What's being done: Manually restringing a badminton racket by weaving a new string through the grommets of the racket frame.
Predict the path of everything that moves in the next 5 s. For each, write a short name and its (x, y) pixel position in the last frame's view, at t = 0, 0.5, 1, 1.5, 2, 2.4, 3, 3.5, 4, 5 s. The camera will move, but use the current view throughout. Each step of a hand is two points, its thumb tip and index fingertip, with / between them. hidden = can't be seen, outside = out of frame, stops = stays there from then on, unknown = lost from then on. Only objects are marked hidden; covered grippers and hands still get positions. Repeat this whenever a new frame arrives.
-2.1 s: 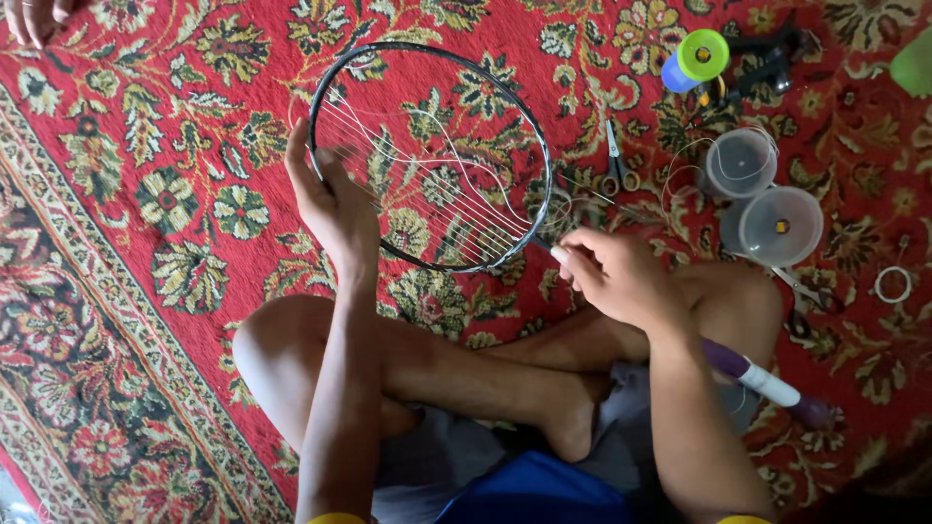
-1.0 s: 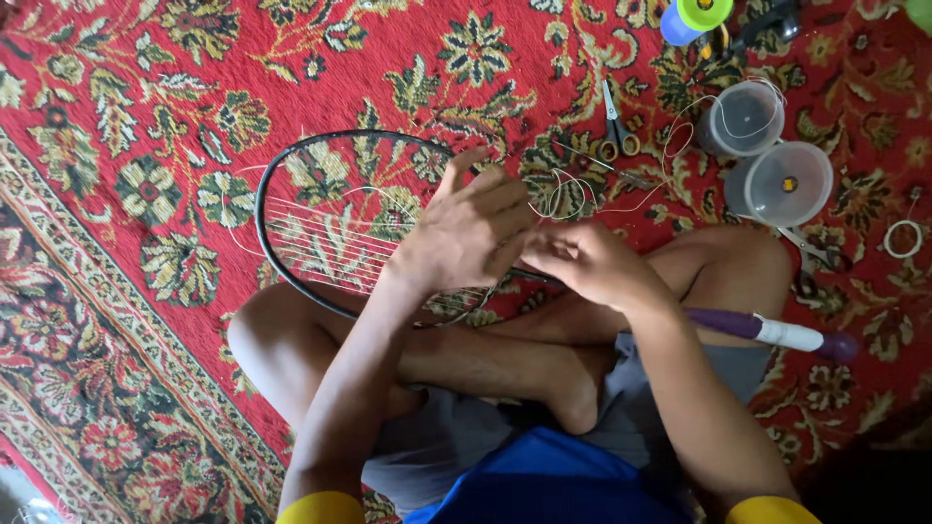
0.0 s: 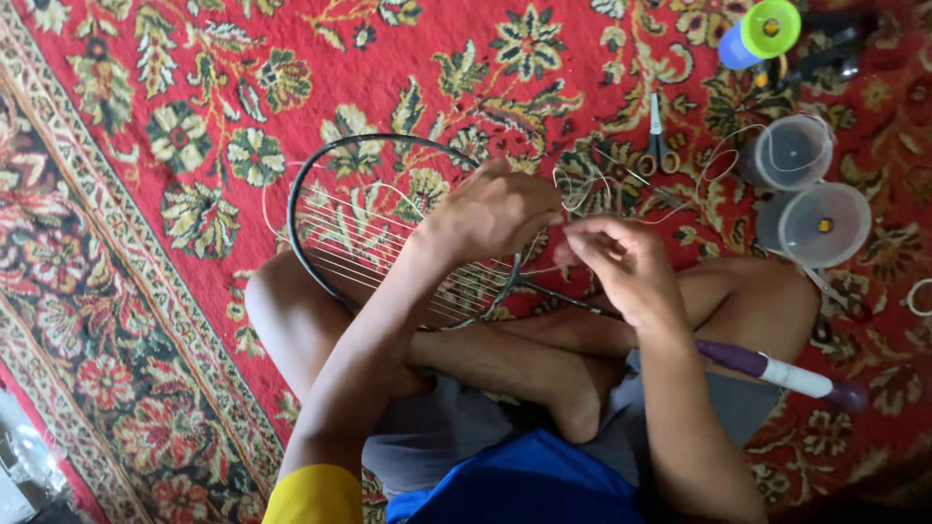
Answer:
black badminton racket with purple grip: (515, 278) (514, 281) (515, 282) (514, 282) (513, 282) (510, 283) (513, 286) (514, 288) (527, 286) (603, 259)
white racket string: (578, 196) (578, 198) (578, 196) (578, 194) (577, 198) (540, 224) (536, 223) (538, 227) (552, 227) (668, 207)
left hand: (561, 215)/(552, 216) (554, 221)/(555, 218) (556, 218)/(548, 223) (554, 219)/(548, 218) (554, 217)/(548, 216) (521, 247)/(515, 235) (498, 276)/(496, 273) (495, 270)/(497, 268) (507, 287)/(497, 277) (547, 218)/(552, 211)
right hand: (562, 249)/(556, 231) (536, 271)/(543, 233) (532, 273)/(541, 234) (529, 274)/(535, 243) (530, 277)/(528, 269) (530, 274)/(532, 269) (524, 283)/(522, 283) (524, 278)/(521, 278) (535, 277)/(536, 274) (610, 276)/(608, 248)

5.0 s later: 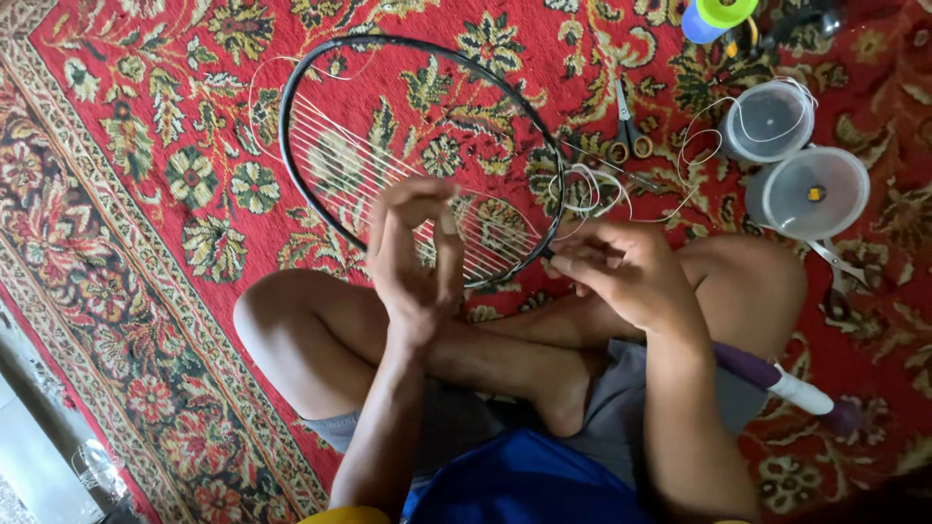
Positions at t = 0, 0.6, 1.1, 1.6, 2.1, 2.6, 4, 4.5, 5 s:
black badminton racket with purple grip: (545, 250) (539, 245) (546, 248) (511, 238) (493, 213) stops
white racket string: (588, 194) (587, 186) (586, 198) (537, 202) (517, 168) (509, 159) (513, 170) (512, 165) (503, 167)
left hand: (451, 217)/(455, 210) (509, 249)/(505, 239) (438, 227)/(455, 226) (484, 182)/(507, 181) (483, 158)/(490, 150) (495, 177)/(503, 175) (504, 168)/(508, 165) (508, 172)/(511, 165) (498, 174)/(509, 173)
right hand: (560, 266)/(554, 239) (555, 260)/(553, 238) (553, 264)/(554, 240) (520, 254)/(516, 241) (539, 192)/(535, 178) (522, 141)/(517, 139) (528, 168)/(521, 168) (526, 163)/(519, 167) (512, 168)/(503, 167)

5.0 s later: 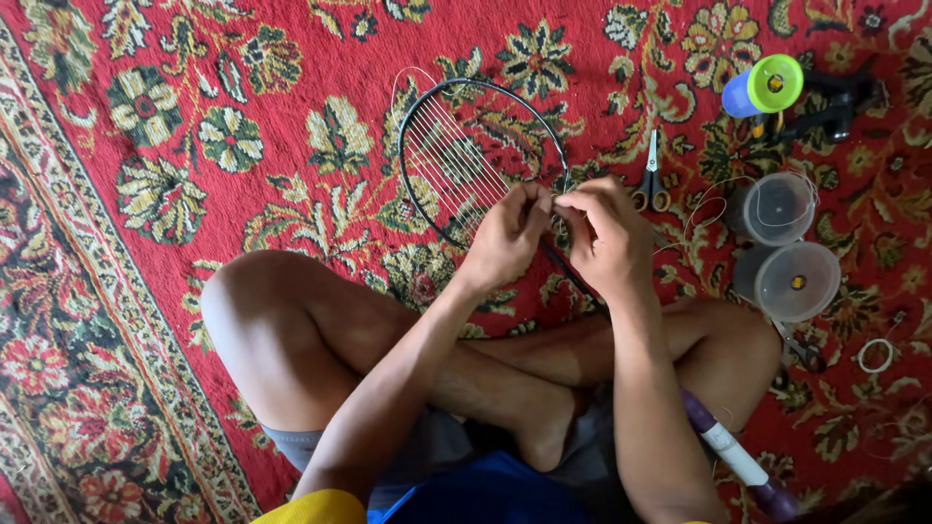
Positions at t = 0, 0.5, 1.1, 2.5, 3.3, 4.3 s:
black badminton racket with purple grip: (546, 246) (546, 246) (546, 246) outside hidden hidden
white racket string: (555, 199) (555, 199) (564, 204) (870, 223) (862, 337) (858, 287)
left hand: (546, 205)/(553, 204) (550, 206)/(550, 200) (546, 208)/(550, 203) outside unknown
right hand: (567, 204)/(561, 203) (562, 203)/(560, 203) (574, 203)/(571, 185) (901, 275)/(856, 291) (848, 362)/(785, 404) (850, 327)/(790, 300)

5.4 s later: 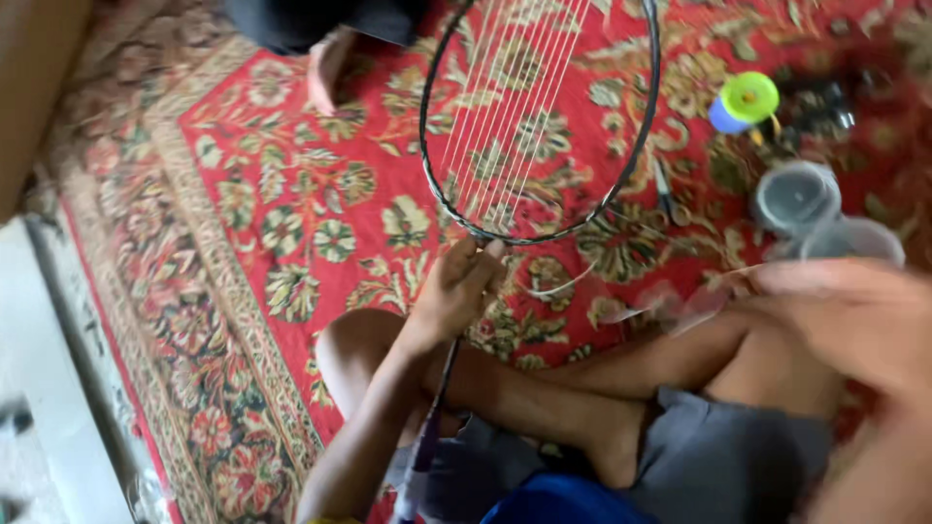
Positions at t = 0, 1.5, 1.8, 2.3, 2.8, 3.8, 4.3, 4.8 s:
black badminton racket with purple grip: (482, 237) (495, 220) (521, 227) (520, 228) (489, 247) (512, 255) (508, 231) (504, 237)
white racket string: (626, 310) (663, 252) (554, 274) (542, 266) (554, 272) (604, 269) (569, 261) (565, 205)
left hand: (497, 247)/(502, 257) (500, 225)/(510, 243) (524, 228)/(536, 241) (536, 240)/(530, 250) (502, 263)/(497, 270) (529, 271)/(535, 272) (528, 247)/(527, 267) (506, 241)/(518, 258)
right hand: (711, 307)/(706, 311) (786, 215)/(783, 208) (556, 248)/(543, 247) (560, 241)/(551, 241) (645, 228)/(631, 216) (688, 221)/(675, 218) (816, 178)/(820, 176) (532, 268)/(523, 268)

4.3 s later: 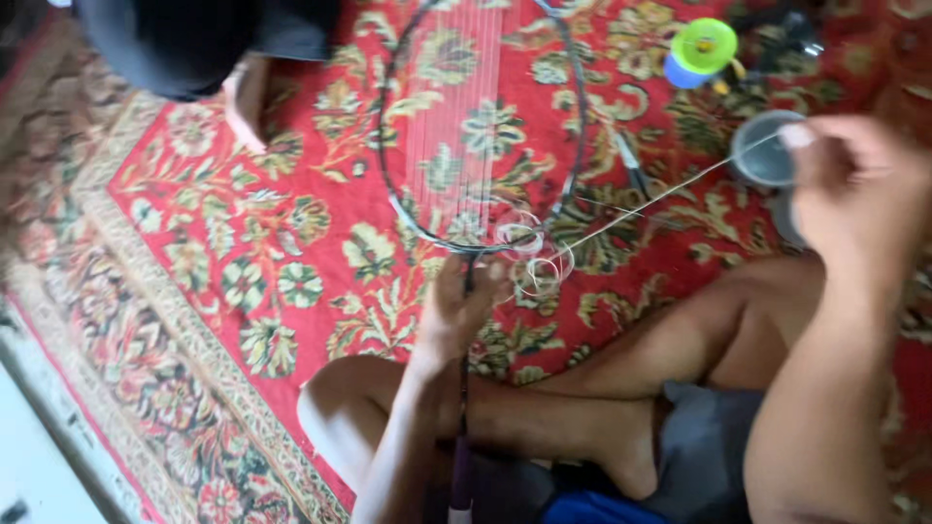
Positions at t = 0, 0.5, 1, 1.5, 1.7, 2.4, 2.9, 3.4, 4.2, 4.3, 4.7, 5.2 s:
black badminton racket with purple grip: (470, 253) (470, 255) (480, 258) (471, 260) (468, 258) (483, 262) (481, 258) (470, 259) (446, 261) (441, 260) (475, 262) (481, 262)
white racket string: (546, 265) (524, 215) (535, 224) (527, 224) (514, 237) (524, 259) (520, 268) (522, 283) (527, 276) (551, 268) (510, 285) (512, 301)
left hand: (495, 267)/(499, 287) (473, 259)/(490, 274) (488, 268)/(496, 275) (479, 264)/(493, 280) (464, 259)/(484, 283) (467, 261)/(484, 288) (489, 262)/(502, 278) (498, 270)/(497, 282) (477, 265)/(462, 289) (470, 264)/(458, 287) (500, 270)/(497, 283) (480, 263)/(490, 255)
right hand: (796, 130)/(801, 127) (503, 293)/(493, 294) (520, 274)/(524, 263) (510, 279)/(501, 259) (503, 282)/(499, 272) (504, 280)/(498, 277) (504, 273)/(523, 271) (517, 260)/(535, 260) (609, 270)/(601, 255) (650, 272)/(632, 263) (533, 268)/(534, 254) (501, 275)/(500, 264)

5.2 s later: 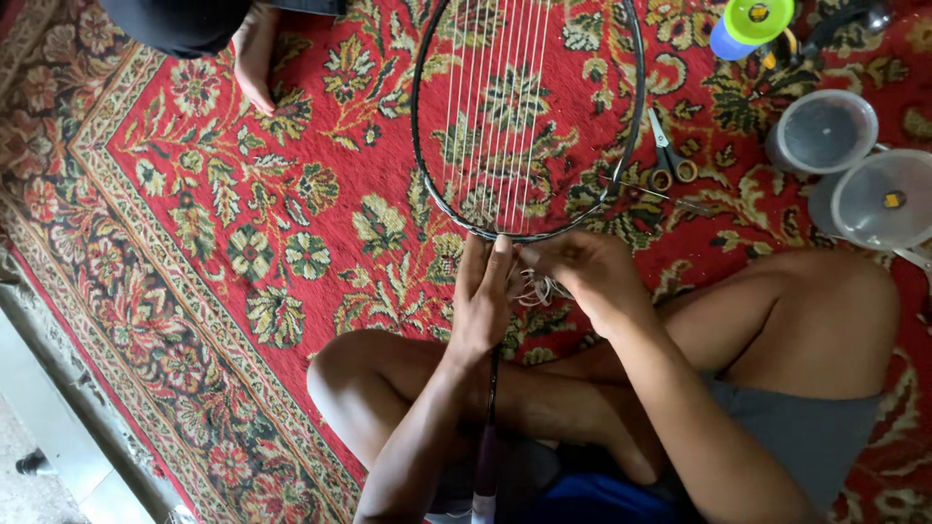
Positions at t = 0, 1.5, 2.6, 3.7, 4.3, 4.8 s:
black badminton racket with purple grip: (501, 240) (525, 349) (528, 348) (520, 351) (527, 350) (531, 351)
white racket string: (533, 284) (611, 312) (604, 316) (599, 329) stops
left hand: (500, 242)/(511, 233) (530, 352)/(523, 347) (532, 350)/(535, 344) (524, 352)/(511, 348) (533, 351)/(527, 350) (538, 353)/(538, 349)
right hand: (523, 256)/(522, 244) (642, 117)/(638, 114) (644, 114)/(640, 112) (713, 40)/(725, 3) (701, 43)/(704, 31) (699, 46)/(704, 32)

